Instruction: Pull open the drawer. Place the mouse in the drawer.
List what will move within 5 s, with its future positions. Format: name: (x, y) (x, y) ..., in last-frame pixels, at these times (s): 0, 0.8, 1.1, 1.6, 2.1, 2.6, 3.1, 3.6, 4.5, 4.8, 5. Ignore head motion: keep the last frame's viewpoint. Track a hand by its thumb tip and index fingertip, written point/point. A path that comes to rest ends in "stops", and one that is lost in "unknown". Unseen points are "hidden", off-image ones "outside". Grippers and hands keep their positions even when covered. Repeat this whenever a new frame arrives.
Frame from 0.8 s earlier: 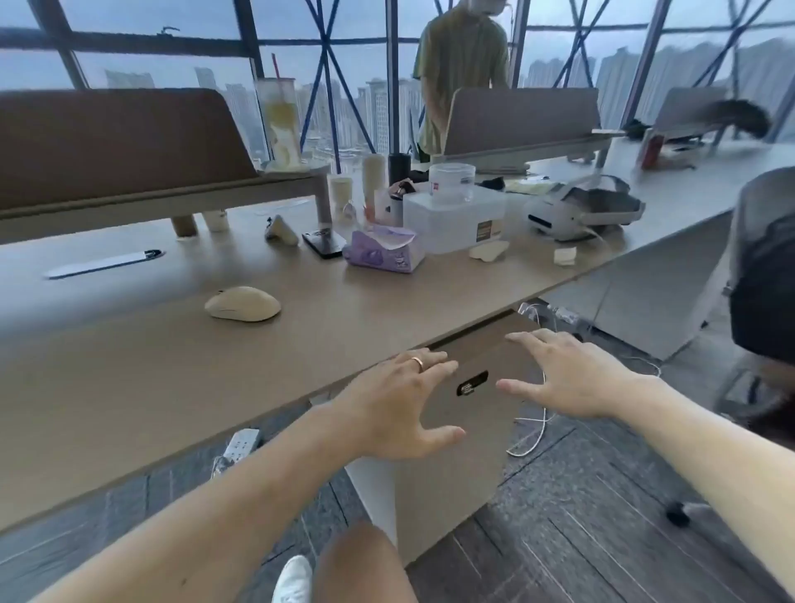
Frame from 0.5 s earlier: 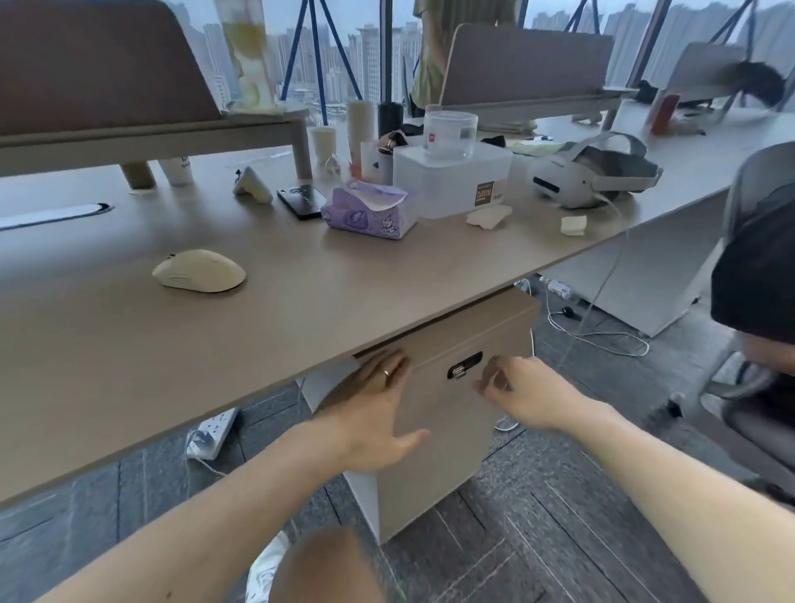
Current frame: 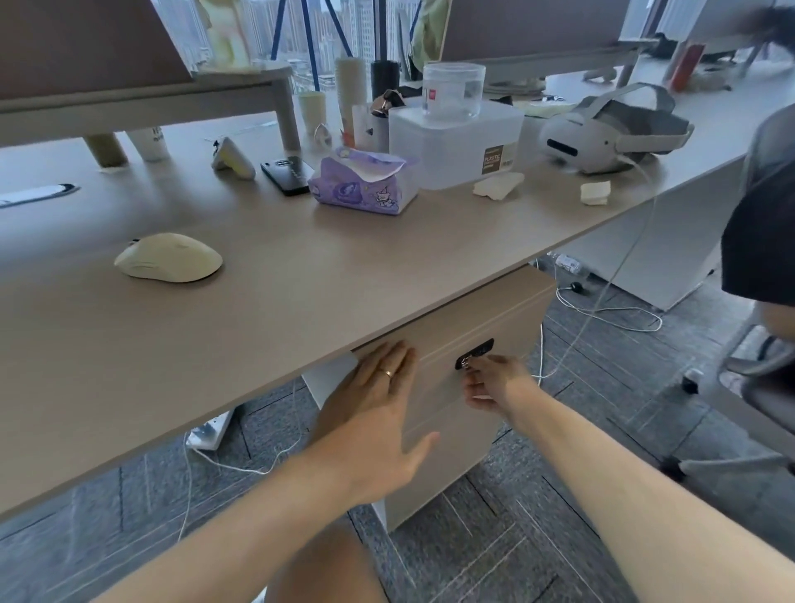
cream computer mouse: (169, 259) (169, 259) (169, 259) (169, 259) (169, 259) (169, 259) (142, 258) (268, 222) (575, 341) (541, 352) (525, 365)
light wooden drawer with black lock: (467, 364) (501, 399) (525, 423) (535, 432) (519, 436) stops
left hand: (443, 422)/(415, 336) (451, 414)/(417, 338) (472, 432)/(421, 342) (485, 475)/(424, 345) (461, 337)/(438, 252) (173, 330)/(139, 285) (169, 329)/(138, 275) (163, 330)/(139, 284) (459, 423)/(432, 331) (455, 433)/(417, 325) (454, 436)/(417, 325)
right hand: (470, 365)/(468, 371) (530, 416)/(521, 423) (572, 455)/(563, 469) (601, 479)/(585, 496) (563, 383)/(575, 413) (221, 265)/(244, 246) (141, 272)/(122, 237) (274, 246)/(241, 211) (569, 360)/(548, 317) (537, 368)/(519, 328) (521, 386)/(504, 350)

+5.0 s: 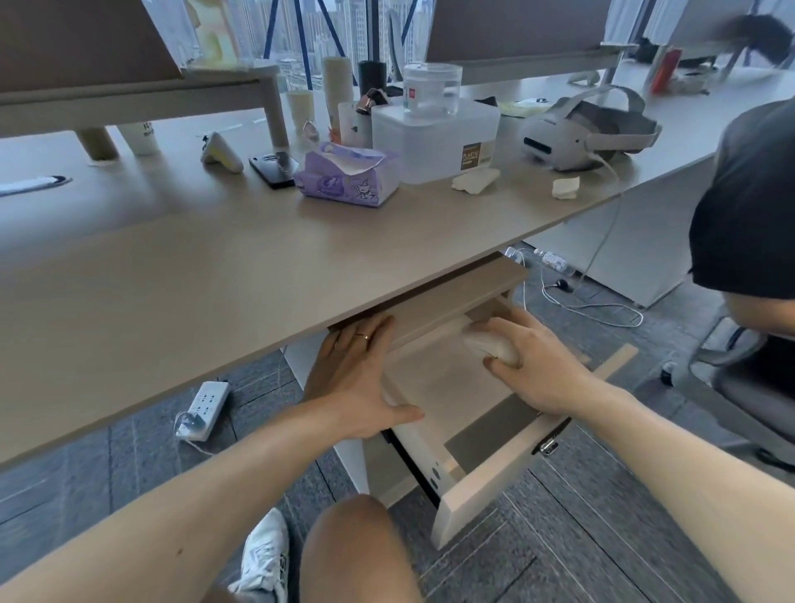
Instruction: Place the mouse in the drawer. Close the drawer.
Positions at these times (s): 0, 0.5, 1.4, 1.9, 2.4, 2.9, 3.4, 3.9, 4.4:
cream computer mouse: (492, 344) (453, 365) (451, 379) (461, 394) (461, 394) (461, 394) (461, 394) hidden hidden
light wooden drawer with black lock: (509, 435) (509, 435) (509, 435) (509, 435) (521, 425) (486, 389) (464, 366) (449, 350) (441, 351)
left hand: (425, 409)/(392, 308) (432, 421)/(392, 308) (435, 424)/(393, 308) (437, 427)/(387, 316) (431, 432)/(386, 326) (415, 386)/(387, 327) (402, 391)/(386, 332) (358, 379)/(385, 337) (355, 379)/(385, 337)
right hand: (488, 365)/(475, 332) (460, 387)/(439, 368) (449, 397)/(444, 347) (521, 416)/(548, 358) (517, 415)/(545, 414) (477, 370)/(504, 364) (458, 337)/(475, 333) (447, 339)/(459, 316) (443, 340)/(448, 312)

